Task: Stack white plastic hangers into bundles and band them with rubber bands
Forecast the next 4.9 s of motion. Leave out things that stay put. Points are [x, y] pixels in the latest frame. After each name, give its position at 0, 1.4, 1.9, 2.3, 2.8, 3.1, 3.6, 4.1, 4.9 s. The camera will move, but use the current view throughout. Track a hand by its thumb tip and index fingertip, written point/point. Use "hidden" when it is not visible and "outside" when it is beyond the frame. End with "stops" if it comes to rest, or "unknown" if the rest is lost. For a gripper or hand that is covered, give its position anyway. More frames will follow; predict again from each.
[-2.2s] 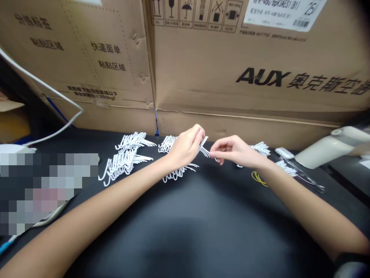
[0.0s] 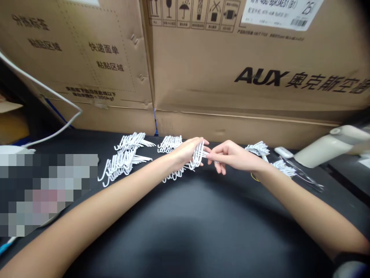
stack of white plastic hangers: [198, 154] [198, 148] [199, 149] [195, 138] [191, 135] [192, 136] [194, 138] [201, 146] [197, 151]
white plastic hanger: hidden hidden hidden hidden [186, 164] [193, 164] [221, 151] [215, 144] [200, 149]
left hand: [204, 140]/[209, 145] [204, 135]/[209, 144] [214, 136]/[208, 146] [200, 128]/[197, 136] [194, 123]/[193, 131] [196, 123]/[194, 132] [199, 126]/[196, 136] [209, 135]/[203, 144] [205, 135]/[206, 144]
right hand: [207, 156]/[210, 167] [206, 153]/[207, 163] [206, 154]/[214, 166] [217, 137]/[215, 149] [198, 169]/[192, 163] [205, 165]/[204, 169] [232, 157]/[236, 159] [223, 151]/[225, 153] [210, 153]/[212, 158]

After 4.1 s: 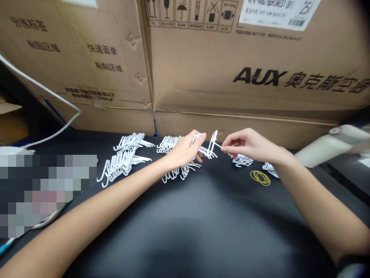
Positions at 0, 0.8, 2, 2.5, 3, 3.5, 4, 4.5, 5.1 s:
stack of white plastic hangers: [199, 146] [196, 151] [189, 140] [193, 143] [196, 145] [197, 147] [188, 135] [182, 127] [188, 135]
white plastic hanger: [213, 144] [199, 149] hidden hidden hidden hidden hidden hidden hidden
white plastic hanger: hidden hidden [196, 168] [221, 140] [205, 142] [200, 146] hidden hidden hidden
white plastic hanger: hidden hidden hidden hidden hidden hidden [185, 167] [185, 167] [205, 167]
left hand: [207, 136]/[202, 144] [204, 136]/[205, 144] [197, 124]/[196, 131] [199, 133]/[199, 137] [204, 134]/[202, 140] [204, 135]/[204, 136] [194, 121]/[195, 126] [179, 110]/[190, 117] [194, 120]/[195, 128]
right hand: [222, 152]/[223, 153] [209, 154]/[211, 158] [208, 168]/[209, 170] [233, 146]/[231, 146] [217, 147]/[215, 150] [210, 152]/[210, 155] [221, 132]/[220, 134] [197, 167]/[195, 169] [216, 166]/[216, 166]

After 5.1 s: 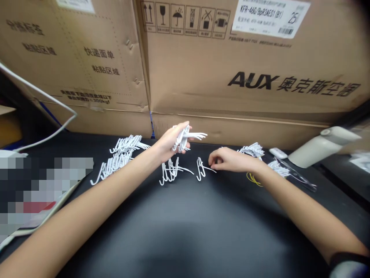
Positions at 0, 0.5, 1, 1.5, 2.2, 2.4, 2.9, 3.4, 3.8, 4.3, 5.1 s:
stack of white plastic hangers: [185, 137] [194, 149] [193, 150] [194, 148] [196, 151] [195, 150] [188, 144] [188, 145] [198, 153] [199, 152] [180, 137]
white plastic hanger: [201, 168] [201, 168] [201, 168] [201, 168] [201, 168] [201, 168] [201, 168] [216, 153] [211, 152] [203, 152] hidden
left hand: [191, 123]/[192, 130] [202, 134]/[203, 141] [194, 134]/[201, 145] [198, 132]/[203, 140] [199, 135]/[202, 146] [206, 138]/[201, 149] [197, 130]/[194, 140] [198, 133]/[193, 142] [208, 143]/[202, 151] [208, 141]/[202, 150] [184, 122]/[188, 129]
right hand: [213, 168]/[213, 168] [204, 154]/[206, 160] [203, 154]/[203, 160] [204, 152]/[206, 155] [202, 158]/[205, 162] [203, 159]/[205, 164] [209, 165]/[209, 165] [223, 158]/[225, 158] [216, 160]/[218, 160] [210, 156]/[211, 158] [197, 160]/[197, 163]

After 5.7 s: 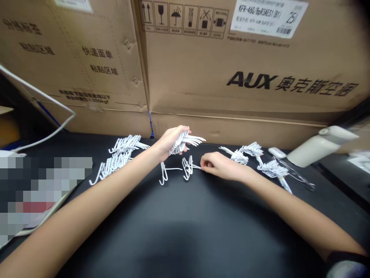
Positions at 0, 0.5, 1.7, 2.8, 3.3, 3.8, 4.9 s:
stack of white plastic hangers: [182, 141] [185, 145] [195, 150] [185, 142] [187, 145] [187, 144] [192, 147]
white plastic hanger: [190, 167] [207, 175] [204, 151] hidden hidden hidden hidden
white plastic hanger: [186, 168] [185, 171] [185, 171] [185, 171] [192, 170] [214, 142] [198, 146]
left hand: [190, 129]/[191, 134] [192, 132]/[193, 136] [205, 141]/[202, 146] [194, 131]/[191, 135] [194, 132]/[193, 137] [197, 137]/[195, 139] [206, 143]/[200, 141]
right hand: [203, 168]/[205, 172] [221, 175]/[222, 178] [215, 160]/[216, 163] [207, 147]/[208, 152] [203, 171]/[204, 173] [224, 148]/[225, 148] [210, 154]/[211, 156]

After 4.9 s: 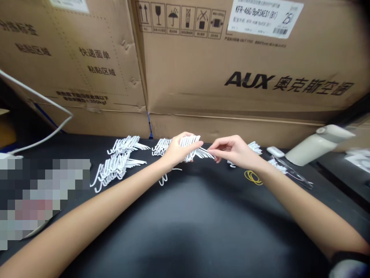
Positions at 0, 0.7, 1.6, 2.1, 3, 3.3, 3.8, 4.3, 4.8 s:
stack of white plastic hangers: [191, 148] [183, 140] [197, 163] [198, 167] [205, 173] stops
white plastic hanger: [164, 175] [163, 174] [221, 167] [217, 167] [212, 174] hidden hidden hidden hidden
left hand: [205, 144]/[198, 141] [189, 125]/[191, 129] [210, 162]/[205, 156] [211, 167]/[207, 159] [218, 173]/[212, 165] [218, 173]/[211, 165] [218, 169]/[209, 163] [217, 168]/[209, 162] [218, 171]/[211, 164]
right hand: [209, 154]/[210, 156] [180, 171]/[179, 172] [224, 177]/[227, 175] [221, 175]/[224, 176] [218, 177]/[219, 182] [220, 174]/[220, 176] [221, 173]/[220, 172] [220, 173]/[218, 171] [218, 183]/[215, 174]

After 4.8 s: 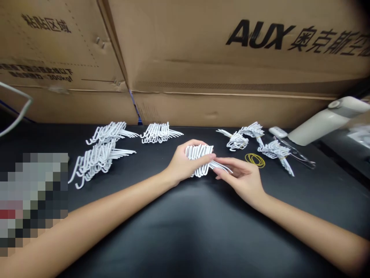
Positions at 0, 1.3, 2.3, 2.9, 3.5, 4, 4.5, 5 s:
stack of white plastic hangers: [201, 160] [203, 163] [210, 159] [209, 159] [203, 164] [203, 166] [204, 168] [202, 168]
left hand: [217, 157]/[209, 149] [212, 148]/[215, 149] [215, 154]/[221, 158] [210, 142]/[220, 154] [217, 152]/[214, 152] [218, 154]/[217, 152] [223, 161]/[219, 157] [218, 164]/[219, 153]
right hand: [216, 170]/[213, 161] [219, 174]/[215, 166] [226, 162]/[224, 160] [224, 166]/[221, 162] [221, 171]/[214, 161] [221, 171]/[213, 163] [225, 173]/[217, 168] [223, 175]/[213, 169]

